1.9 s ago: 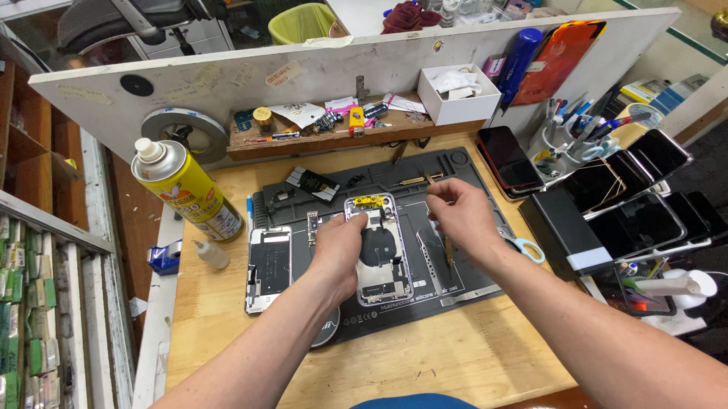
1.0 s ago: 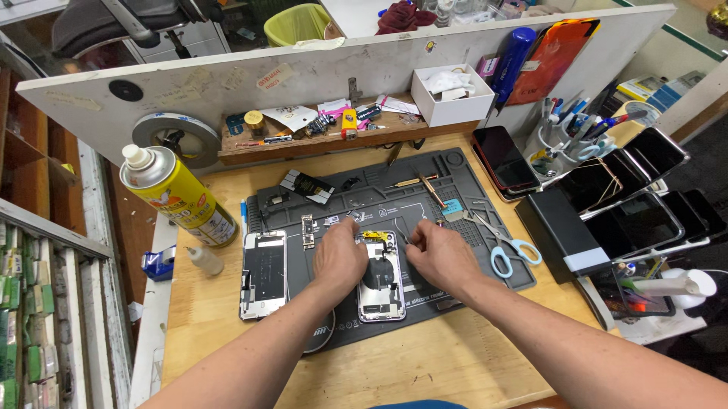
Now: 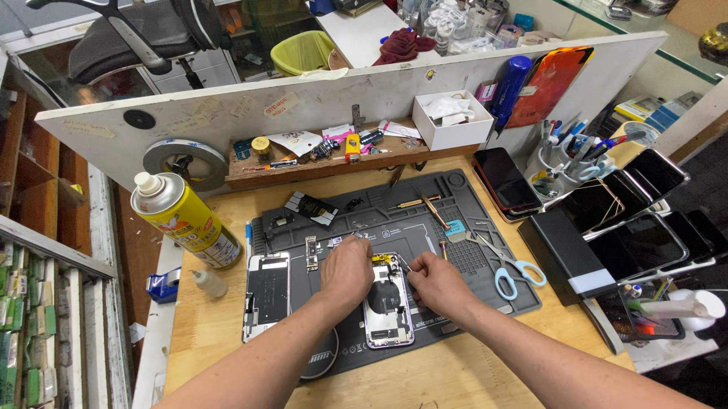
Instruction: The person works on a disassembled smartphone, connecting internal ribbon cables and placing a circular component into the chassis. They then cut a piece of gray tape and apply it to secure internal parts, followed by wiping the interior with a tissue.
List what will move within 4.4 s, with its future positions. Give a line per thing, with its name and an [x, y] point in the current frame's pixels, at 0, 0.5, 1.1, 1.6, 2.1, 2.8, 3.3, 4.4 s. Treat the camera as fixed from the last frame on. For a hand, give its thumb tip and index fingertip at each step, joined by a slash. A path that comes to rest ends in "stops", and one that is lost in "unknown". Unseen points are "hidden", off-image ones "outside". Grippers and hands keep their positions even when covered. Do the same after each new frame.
flex cable with yellow tape: [381, 259] [381, 262] [383, 258] [375, 243] [394, 245] [386, 246] [409, 232] [407, 231]
silver tweezers: [406, 266] [404, 269] [405, 268] [417, 260] [431, 254] [433, 259] [437, 268] [432, 257]
left hand: [363, 259]/[368, 259] [370, 261]/[367, 250] [374, 257]/[370, 250] [365, 242]/[361, 237] [383, 243]/[381, 239] [375, 245]/[372, 240] [396, 230]/[393, 225] [366, 276]/[359, 287]
right hand: [410, 274]/[410, 273] [407, 275]/[408, 275] [409, 276]/[409, 275] [419, 270]/[423, 268] [437, 268]/[440, 257] [436, 270]/[440, 260] [434, 280]/[446, 269] [408, 289]/[415, 293]

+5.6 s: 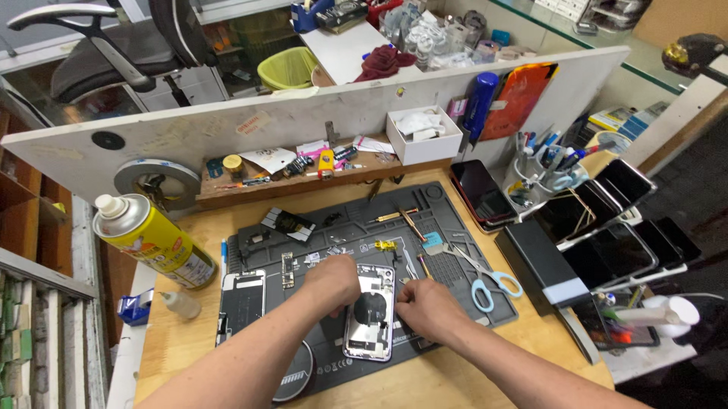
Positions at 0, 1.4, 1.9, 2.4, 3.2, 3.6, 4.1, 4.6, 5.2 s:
silver tweezers: [411, 268] [411, 268] [411, 268] [411, 268] [411, 268] [410, 289] stops
left hand: [340, 297]/[342, 305] [341, 293]/[344, 307] [342, 295]/[339, 307] [335, 292]/[331, 300] [336, 296]/[327, 304] [344, 298]/[338, 307] [342, 294]/[342, 293] [370, 285]/[372, 273] [372, 284]/[372, 270]
right hand: [397, 306]/[401, 305] [395, 309]/[399, 305] [412, 292]/[422, 284] [420, 294]/[425, 294] [417, 303]/[421, 299] [415, 308]/[424, 304] stops

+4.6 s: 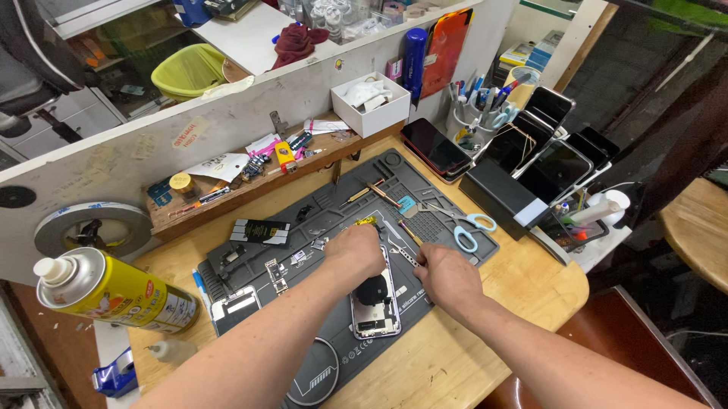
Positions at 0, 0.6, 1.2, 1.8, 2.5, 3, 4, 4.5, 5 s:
open smartphone chassis: [372, 292] [372, 292] [372, 292] [372, 292] [372, 292] [372, 292] [378, 284] [392, 266] [394, 263]
left hand: [371, 262]/[368, 251] [373, 260]/[367, 247] [366, 261]/[364, 247] [371, 264]/[364, 251] [366, 262]/[362, 247] [341, 258]/[340, 259] [359, 275]/[351, 283] [376, 257]/[375, 258] [374, 246]/[379, 245]
right hand: [415, 271]/[422, 263] [416, 272]/[422, 262] [415, 271]/[421, 263] [415, 273]/[422, 264] [416, 272]/[422, 263] [418, 270]/[424, 264] [398, 267]/[397, 265] [409, 250]/[401, 254] [413, 247]/[404, 249]

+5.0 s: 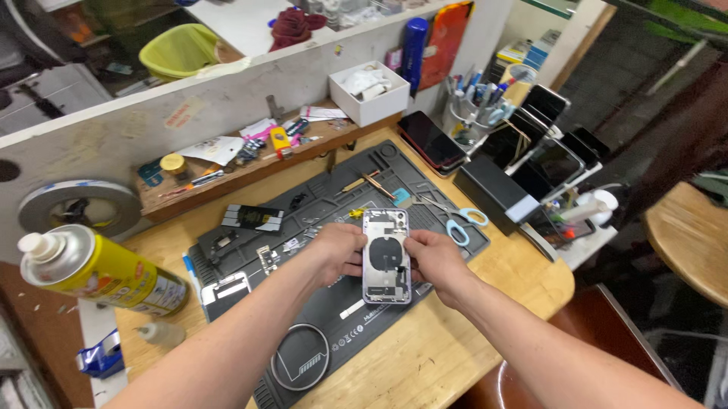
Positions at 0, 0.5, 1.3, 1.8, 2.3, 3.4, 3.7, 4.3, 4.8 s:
left hand: [368, 238]/[372, 238] [366, 235]/[373, 238] [368, 238]/[373, 241] [366, 236]/[374, 237] [370, 238]/[372, 244] [377, 240]/[379, 234] [378, 240]/[379, 236] [383, 239]/[384, 235] [389, 240]/[390, 236]

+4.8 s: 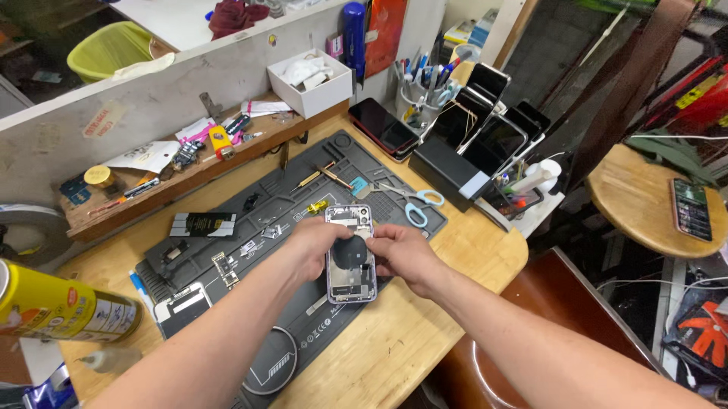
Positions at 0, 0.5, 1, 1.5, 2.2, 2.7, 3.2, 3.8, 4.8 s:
open smartphone chassis: [350, 253] [345, 259] [335, 266] [331, 274] stops
silver tweezers: hidden hidden hidden hidden [348, 222] [348, 222] [348, 222] [336, 229] [330, 258]
left hand: [348, 236]/[350, 232] [343, 237]/[347, 231] [331, 246]/[334, 238] [307, 259]/[311, 252] [290, 264]/[281, 235] [294, 268]/[286, 238] [298, 270]/[292, 242] [301, 266]/[288, 241] [304, 271]/[292, 242]
right hand: [367, 244]/[362, 242] [362, 246]/[358, 247] [351, 253]/[350, 252] [344, 261]/[345, 256] [335, 254]/[339, 247] [336, 258]/[340, 252] [360, 242]/[367, 232] [346, 242]/[344, 238] [339, 259]/[339, 253]

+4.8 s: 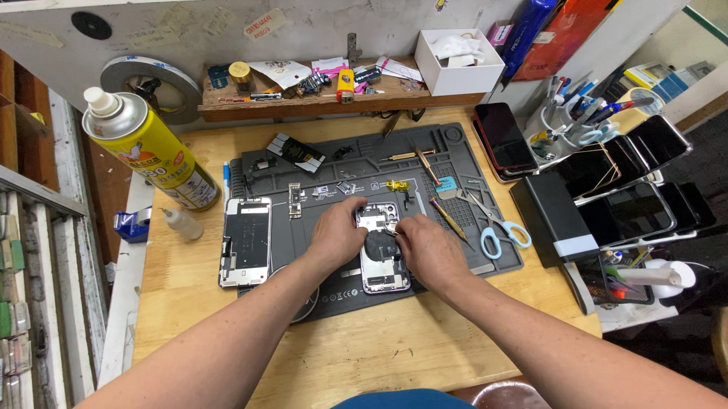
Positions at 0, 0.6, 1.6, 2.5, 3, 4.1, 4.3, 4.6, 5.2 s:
silver tweezers: [390, 233] [392, 230] [390, 226] [413, 225] hidden hidden hidden hidden hidden
large gray tape roll: [152, 90] [152, 90] [152, 90] [152, 90] [152, 90] [148, 85] [136, 91] [150, 110] [125, 165]
left hand: [362, 232]/[364, 202] [363, 233]/[364, 203] [367, 231]/[371, 218] [376, 212]/[373, 214] [120, 90]/[129, 95] [98, 71]/[118, 80] [89, 81]/[111, 84] [95, 104]/[121, 102] [78, 163]/[76, 160]
right hand: [398, 238]/[401, 233] [400, 234]/[403, 233] [399, 233]/[401, 229] [416, 231]/[422, 222] [233, 146]/[236, 153] [143, 22]/[171, 60] [130, 25]/[169, 73] [113, 18]/[173, 80] [140, 11]/[169, 67]

